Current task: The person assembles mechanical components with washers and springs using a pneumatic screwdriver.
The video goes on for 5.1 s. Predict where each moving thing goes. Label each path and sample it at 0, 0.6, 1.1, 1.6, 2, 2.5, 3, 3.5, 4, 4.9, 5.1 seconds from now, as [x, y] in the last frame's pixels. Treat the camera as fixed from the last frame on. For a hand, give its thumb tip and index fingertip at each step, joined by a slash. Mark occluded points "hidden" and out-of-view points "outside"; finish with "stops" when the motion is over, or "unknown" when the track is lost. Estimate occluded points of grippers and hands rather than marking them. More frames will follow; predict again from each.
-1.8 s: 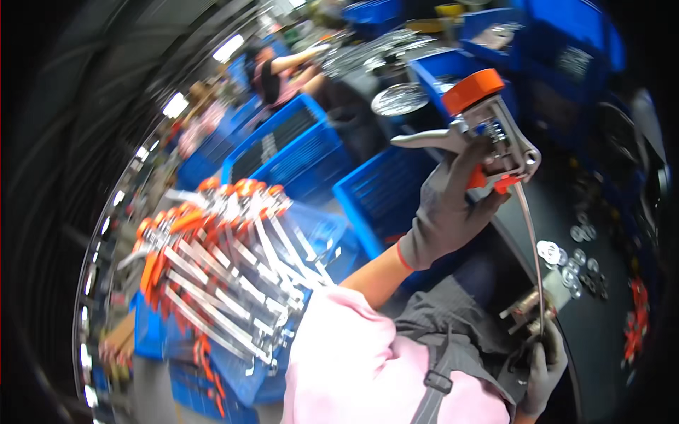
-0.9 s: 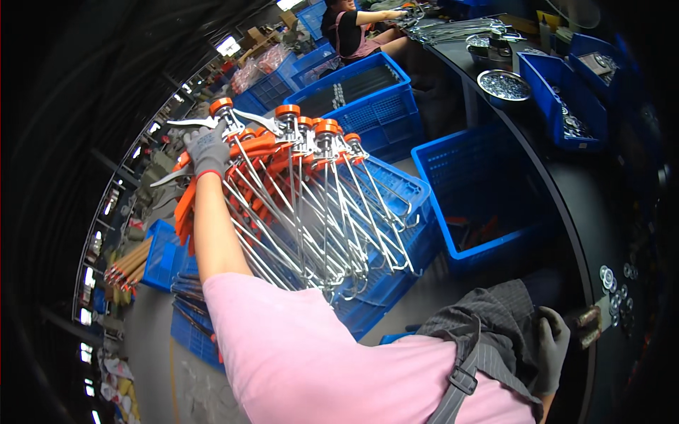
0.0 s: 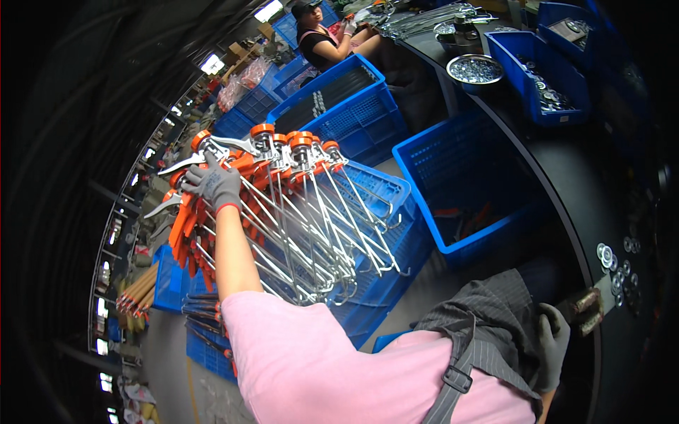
assembled caulking gun with orange cap and rod: [215, 167] [233, 148] [233, 148] [233, 148] [233, 148] hidden hidden hidden hidden hidden hidden
metal caulking gun body with orange handle: hidden hidden hidden [479, 221] [490, 185] [578, 227] [602, 212] [631, 190] [638, 185] [643, 204] [644, 206]
left hand: [230, 169]/[207, 155] [410, 123]/[408, 95] [485, 221]/[477, 214] [482, 228]/[486, 220] [489, 183]/[482, 188] [589, 222]/[575, 224] [610, 235]/[613, 230] [628, 210]/[633, 195] [639, 224]/[639, 186] [637, 228]/[643, 196] [636, 230]/[643, 199]
right hand: [546, 321]/[544, 309] [597, 330]/[601, 314] [623, 337]/[626, 334] [620, 328]/[622, 326] [624, 314]/[632, 307] [583, 281]/[606, 245] [646, 264]/[653, 257] [659, 252]/[661, 249] [660, 240]/[655, 239] [643, 236]/[637, 242] [641, 244]/[648, 241]

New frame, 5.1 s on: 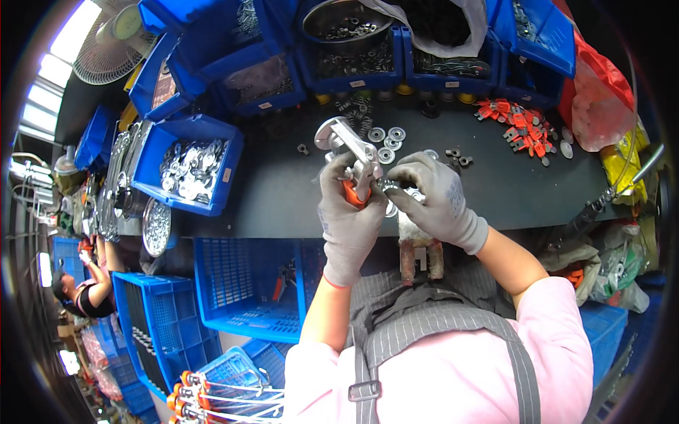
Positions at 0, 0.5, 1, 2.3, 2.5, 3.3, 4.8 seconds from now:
metal caulking gun body with orange handle: [354, 159] [331, 173] [322, 181] [425, 168] [430, 165] [464, 166] [441, 148]
orange-tipped release tab: hidden hidden hidden hidden hidden [540, 158] [456, 164]
small coil spring: hidden hidden [405, 184] [445, 185] [454, 185] [468, 175] hidden
left hand: [372, 187]/[345, 157] [356, 192]/[321, 169] [347, 200]/[313, 177] [432, 192]/[422, 165] [437, 199]/[424, 168] [469, 181]/[462, 162] [443, 160]/[441, 141]
right hand: [391, 195]/[396, 177] [390, 177]/[386, 196] [397, 197]/[394, 178] [450, 192]/[446, 184] [459, 190]/[454, 181] [540, 168]/[542, 157] [454, 205]/[458, 173]

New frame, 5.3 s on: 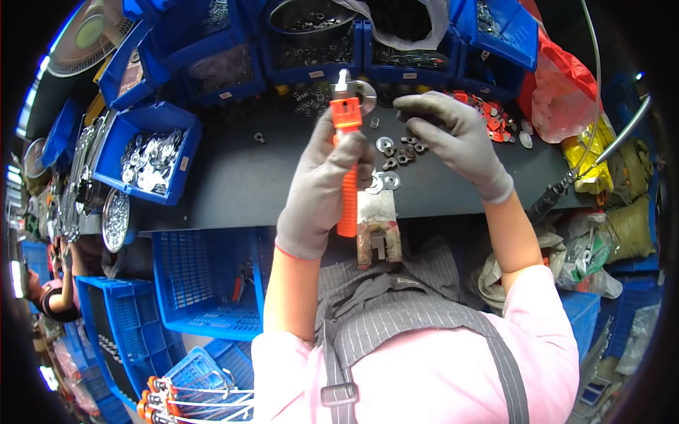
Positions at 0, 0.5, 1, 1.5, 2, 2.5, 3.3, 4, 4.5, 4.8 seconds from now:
metal caulking gun body with orange handle: [348, 119] [323, 121] [331, 133] [359, 150] [384, 152] [379, 151] [397, 203] [399, 203] [381, 195] [386, 201]
orange-tipped release tab: [346, 113] [316, 132] [320, 146] [341, 167] [376, 182] [375, 181] [407, 226] [405, 225] [388, 218] [395, 223]
round steel washer: hidden hidden hidden hidden hidden hidden [491, 171] [385, 144] stops
small metal drive plate: hidden hidden hidden [389, 132] [399, 142] hidden hidden hidden hidden hidden
left hand: [361, 133]/[364, 104] [337, 149]/[344, 127] [327, 169]/[350, 148] [341, 189]/[372, 163] [391, 209]/[384, 166] [393, 197]/[380, 166] [384, 230]/[409, 194] [390, 227]/[405, 197] [380, 221]/[388, 185] [381, 223]/[398, 190]
right hand: [412, 131]/[395, 107] [385, 170]/[399, 162] [394, 162]/[399, 154] [397, 141]/[388, 136] [400, 152]/[389, 144] [401, 193]/[405, 176] [511, 176]/[507, 182] [461, 161]/[462, 149] [589, 202]/[592, 197] [600, 187]/[607, 186]

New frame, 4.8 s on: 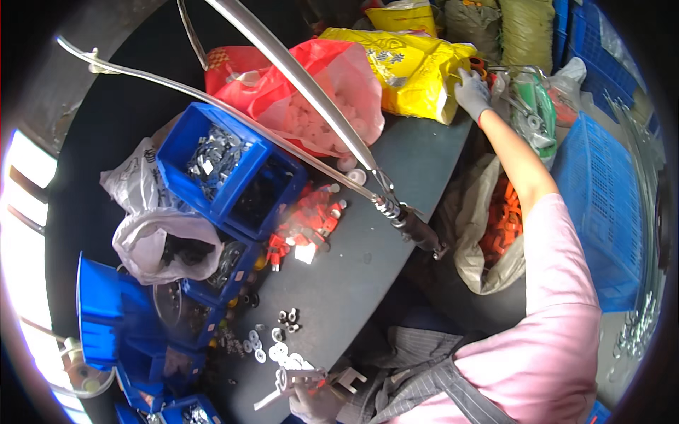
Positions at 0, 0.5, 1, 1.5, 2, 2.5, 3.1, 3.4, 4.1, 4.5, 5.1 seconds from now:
metal caulking gun body with orange handle: [300, 379] [301, 377] [298, 387] [216, 422] [217, 419] [227, 407] [235, 416] outside outside [345, 395] [329, 407]
orange-tipped release tab: [320, 383] [321, 382] [319, 389] [222, 415] [233, 411] [240, 398] [249, 406] outside outside hidden hidden
hooked steel rod: [499, 71] [484, 112] [499, 82] [255, 338] [259, 412] [275, 405] [284, 413] outside [361, 381] hidden hidden
left hand: [318, 384]/[293, 375] [322, 386]/[295, 374] [318, 391]/[297, 381] [231, 423]/[228, 406] [243, 417]/[220, 409] [251, 405]/[225, 399] [262, 417]/[234, 404] outside outside [368, 418]/[359, 408] [302, 412]/[303, 404]
right hand: [460, 81]/[464, 67] [485, 115]/[491, 119] [504, 64]/[504, 51] [332, 328]/[296, 330] [308, 394]/[274, 402] [319, 383]/[290, 391] [317, 394]/[295, 390] [314, 413]/[295, 406] [367, 370]/[368, 363] [377, 372]/[382, 368] [496, 228]/[501, 219]

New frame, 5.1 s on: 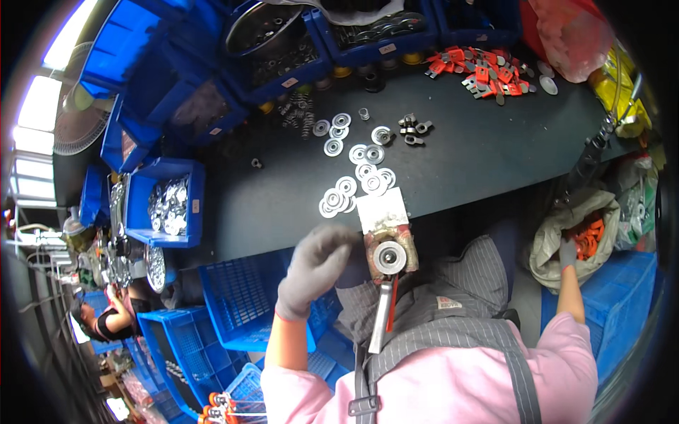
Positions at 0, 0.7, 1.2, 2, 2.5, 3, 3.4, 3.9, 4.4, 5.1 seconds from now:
orange ring cap: hidden hidden hidden [498, 176] [492, 171] [490, 163] [492, 162] [449, 172] [447, 172] [442, 169]
bunch of steel springs: hidden hidden hidden hidden hidden [185, 78] [328, 163] stops
left hand: [349, 251]/[356, 241] [346, 186]/[344, 176] [186, 66]/[170, 65] [188, 71]/[183, 65] [172, 56]/[165, 55] [186, 92]/[179, 84] [326, 178]/[317, 152] [318, 191]/[309, 175] [341, 212]/[341, 194] [384, 265]/[391, 235]
right hand: [560, 238]/[566, 236] [536, 237]/[541, 234] [566, 246]/[568, 244] [509, 179]/[510, 168] [501, 174]/[506, 161] [500, 166]/[503, 153] [501, 161]/[503, 150] [455, 160]/[449, 144] [452, 159]/[448, 144] [446, 158]/[450, 141]

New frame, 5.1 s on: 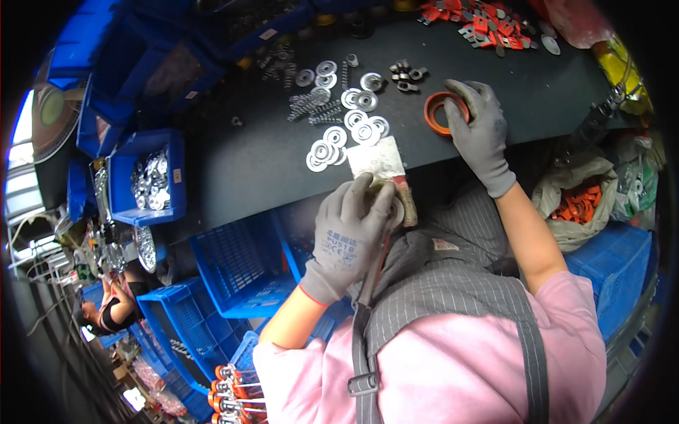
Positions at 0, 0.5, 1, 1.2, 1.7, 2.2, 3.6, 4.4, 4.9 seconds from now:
orange ring cap: [446, 113] [448, 121] [451, 121] [450, 119] [444, 120] [384, 211] [393, 205] stops
black disc: hidden hidden hidden hidden hidden hidden [460, 102] [382, 197] [382, 202]
left hand: [382, 218]/[389, 186] [237, 116]/[226, 109] [247, 132]/[241, 120] [241, 153]/[233, 138] [386, 203]/[387, 185] [402, 241]/[373, 181] [410, 223]/[389, 180] [412, 219]/[383, 174] [408, 219]/[384, 172]
right hand: [450, 102]/[454, 84] [441, 136]/[449, 96] [440, 134]/[449, 97] [441, 134]/[449, 96] [447, 144]/[448, 131] [406, 242]/[397, 227] [455, 112]/[459, 94] [397, 216]/[385, 199] [402, 219]/[380, 205]

